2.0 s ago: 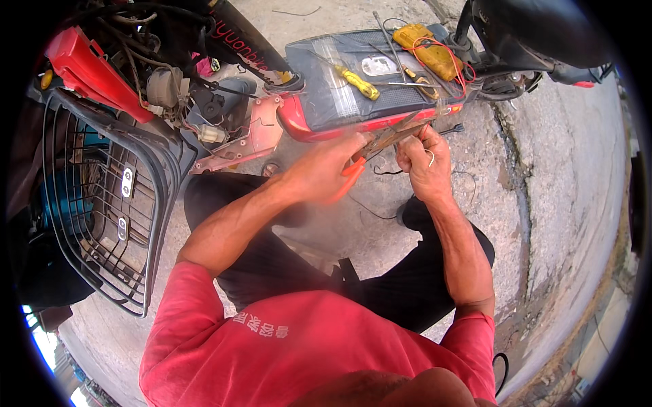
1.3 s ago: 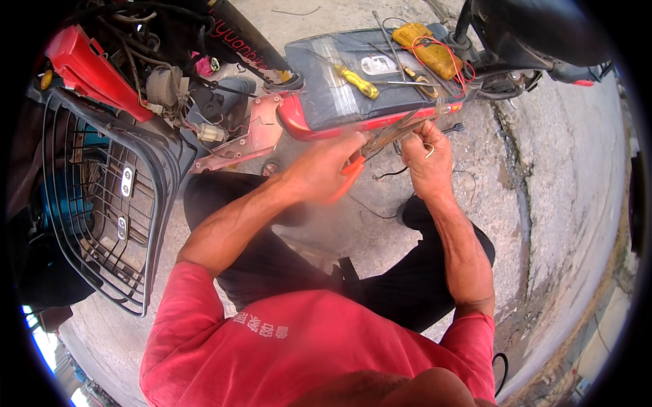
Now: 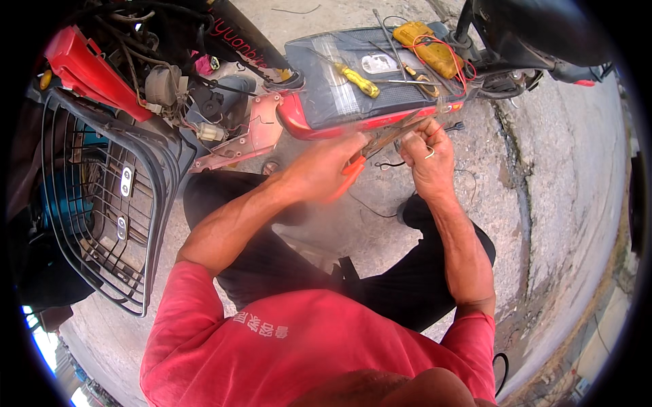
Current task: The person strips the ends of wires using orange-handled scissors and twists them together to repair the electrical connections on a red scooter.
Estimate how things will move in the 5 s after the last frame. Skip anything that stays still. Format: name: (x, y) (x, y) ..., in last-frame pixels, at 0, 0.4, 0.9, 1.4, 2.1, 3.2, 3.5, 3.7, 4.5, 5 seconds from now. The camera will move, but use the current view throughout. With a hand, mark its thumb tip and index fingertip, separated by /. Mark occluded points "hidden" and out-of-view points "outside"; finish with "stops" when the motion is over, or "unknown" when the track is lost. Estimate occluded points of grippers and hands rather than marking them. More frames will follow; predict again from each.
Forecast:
orange-handled scissors: (373, 148) (372, 146) (359, 127) (339, 67) (339, 68) (331, 69) stops
short black and white wires: (424, 157) (424, 153) (429, 148) (423, 168) (418, 164) (411, 179) (421, 176) stops
left hand: (358, 166)/(367, 147) (357, 165)/(366, 143) (355, 155)/(357, 117) (348, 86)/(326, 66) (343, 88)/(341, 77) (325, 101)/(325, 95) (340, 114)/(343, 108) (352, 126)/(360, 122) (352, 133)/(361, 128) (355, 139)/(363, 135)
right hand: (405, 135)/(406, 135) (405, 132)/(407, 131) (411, 125)/(414, 123) (402, 142)/(410, 134) (397, 144)/(402, 137) (387, 155)/(391, 153) (398, 150)/(399, 147) stops

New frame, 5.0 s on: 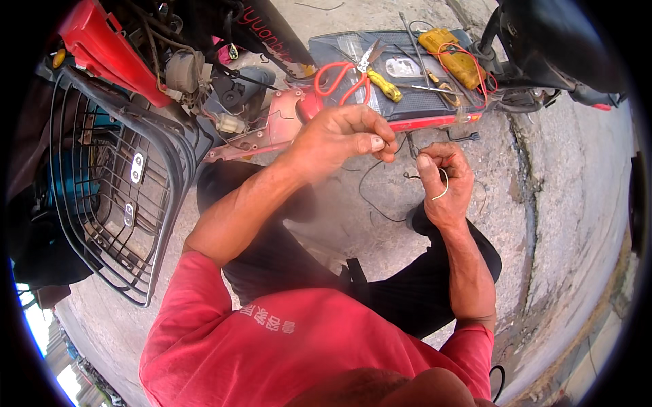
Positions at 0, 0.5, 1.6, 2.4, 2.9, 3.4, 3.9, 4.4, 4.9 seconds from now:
orange-handled scissors: (359, 69) (359, 69) (359, 69) (359, 69) (359, 69) (361, 69) (359, 63) (396, 139) (398, 152)
short black and white wires: (439, 184) (437, 189) (433, 185) (437, 156) (449, 162) (448, 159) (462, 165) (462, 164) (454, 167)
left hand: (379, 144)/(387, 140) (385, 153)/(394, 128) (374, 121)/(381, 112) (386, 142)/(389, 138) (374, 132)/(372, 123) (346, 92)/(352, 74) (361, 84)/(348, 61) (374, 173)/(397, 128) (372, 174)/(396, 133)
right hand: (420, 159)/(422, 156) (420, 155)/(415, 156) (412, 153)/(407, 156) (426, 140)/(418, 135) (434, 141)/(429, 141) (425, 140)/(423, 140) (440, 139)/(435, 138) (440, 140)/(437, 137) (430, 146)/(423, 138)

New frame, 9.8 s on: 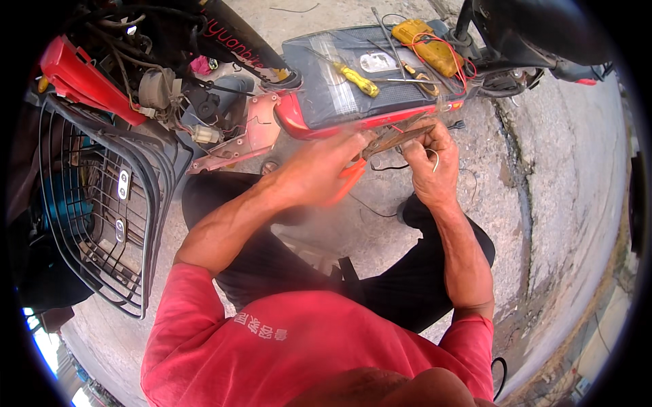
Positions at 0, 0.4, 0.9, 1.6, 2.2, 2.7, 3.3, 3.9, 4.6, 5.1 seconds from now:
orange-handled scissors: (369, 151) (368, 150) (367, 143) (369, 136) (369, 142) (372, 148) (372, 148) (359, 126) (329, 79) (346, 72)
short black and white wires: (430, 158) (429, 156) (429, 155) (432, 156) (439, 155) (432, 157) (432, 156) (434, 153) (416, 157) (409, 159)
left hand: (349, 170)/(371, 133) (354, 166)/(366, 134) (353, 161)/(367, 122) (355, 170)/(369, 125) (354, 169)/(372, 126) (356, 169)/(368, 141) (356, 169)/(365, 142) (353, 157)/(355, 116) (329, 99)/(315, 74) (350, 109)/(348, 94)
right hand: (408, 143)/(406, 132) (409, 141)/(407, 131) (407, 135)/(409, 130) (410, 132)/(413, 127) (414, 130)/(416, 127) (408, 136)/(410, 135) (410, 136)/(412, 133) (410, 129)/(411, 126) (390, 137)/(391, 137) (384, 140)/(385, 140)

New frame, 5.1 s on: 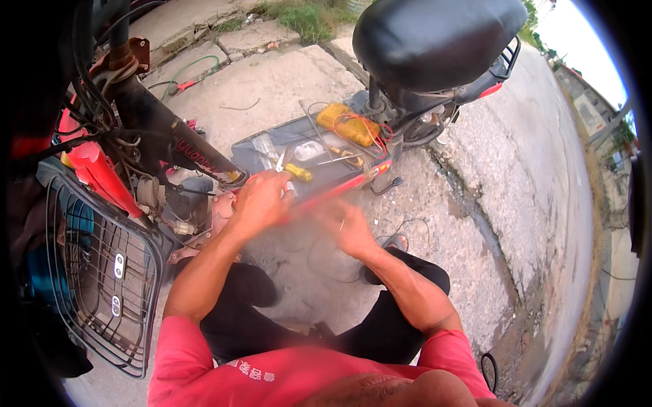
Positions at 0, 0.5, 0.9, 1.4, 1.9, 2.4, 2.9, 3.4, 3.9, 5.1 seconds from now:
short black and white wires: (341, 224) (326, 223) (312, 226) (338, 224) (353, 224) (349, 224) (348, 220) (337, 229) (330, 230) (324, 209)
left hand: (288, 196)/(284, 184) (292, 219)/(292, 214) (287, 217)/(282, 213) (256, 189)/(257, 184) (290, 201)/(294, 197) (290, 204)/(296, 199) (299, 220)/(302, 203) (301, 223)/(302, 215) (298, 220)/(299, 211) (297, 209)/(296, 206)
right hand: (317, 215)/(319, 214) (305, 217)/(303, 218) (297, 220)/(296, 219) (316, 216)/(316, 218) (328, 210)/(328, 210) (327, 211)/(326, 211) (324, 206)/(322, 209) (316, 214)/(314, 219) (312, 221)/(312, 223) (321, 206)/(319, 204)

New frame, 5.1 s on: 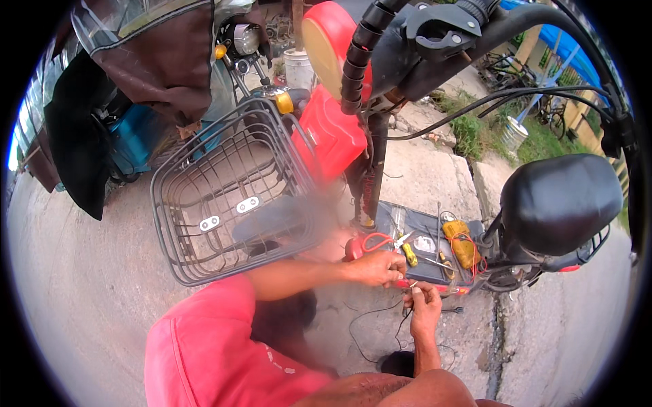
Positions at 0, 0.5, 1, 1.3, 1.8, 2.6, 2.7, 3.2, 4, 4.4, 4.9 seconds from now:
short black and white wires: (416, 291) (407, 295) (402, 290) (401, 295) (398, 293) (398, 295) (398, 295) (400, 297) stops
left hand: (400, 279)/(399, 276) (394, 284)/(393, 283) (397, 285)/(399, 278) (396, 291)/(397, 283) (394, 291)/(399, 284) (391, 288)/(392, 281) (391, 288)/(391, 281) (391, 283)/(391, 277) (392, 288)/(395, 283) (391, 264)/(392, 258) (381, 256)/(387, 239)
right hand: (415, 288)/(414, 286) (413, 290)/(413, 282) (412, 288)/(413, 282) (409, 291)/(410, 284) (407, 292)/(408, 286) (403, 298)/(403, 295) (402, 298)/(403, 296) (405, 296)/(405, 295) (397, 295)/(398, 292) (400, 293)/(400, 293) (406, 291)/(405, 292)

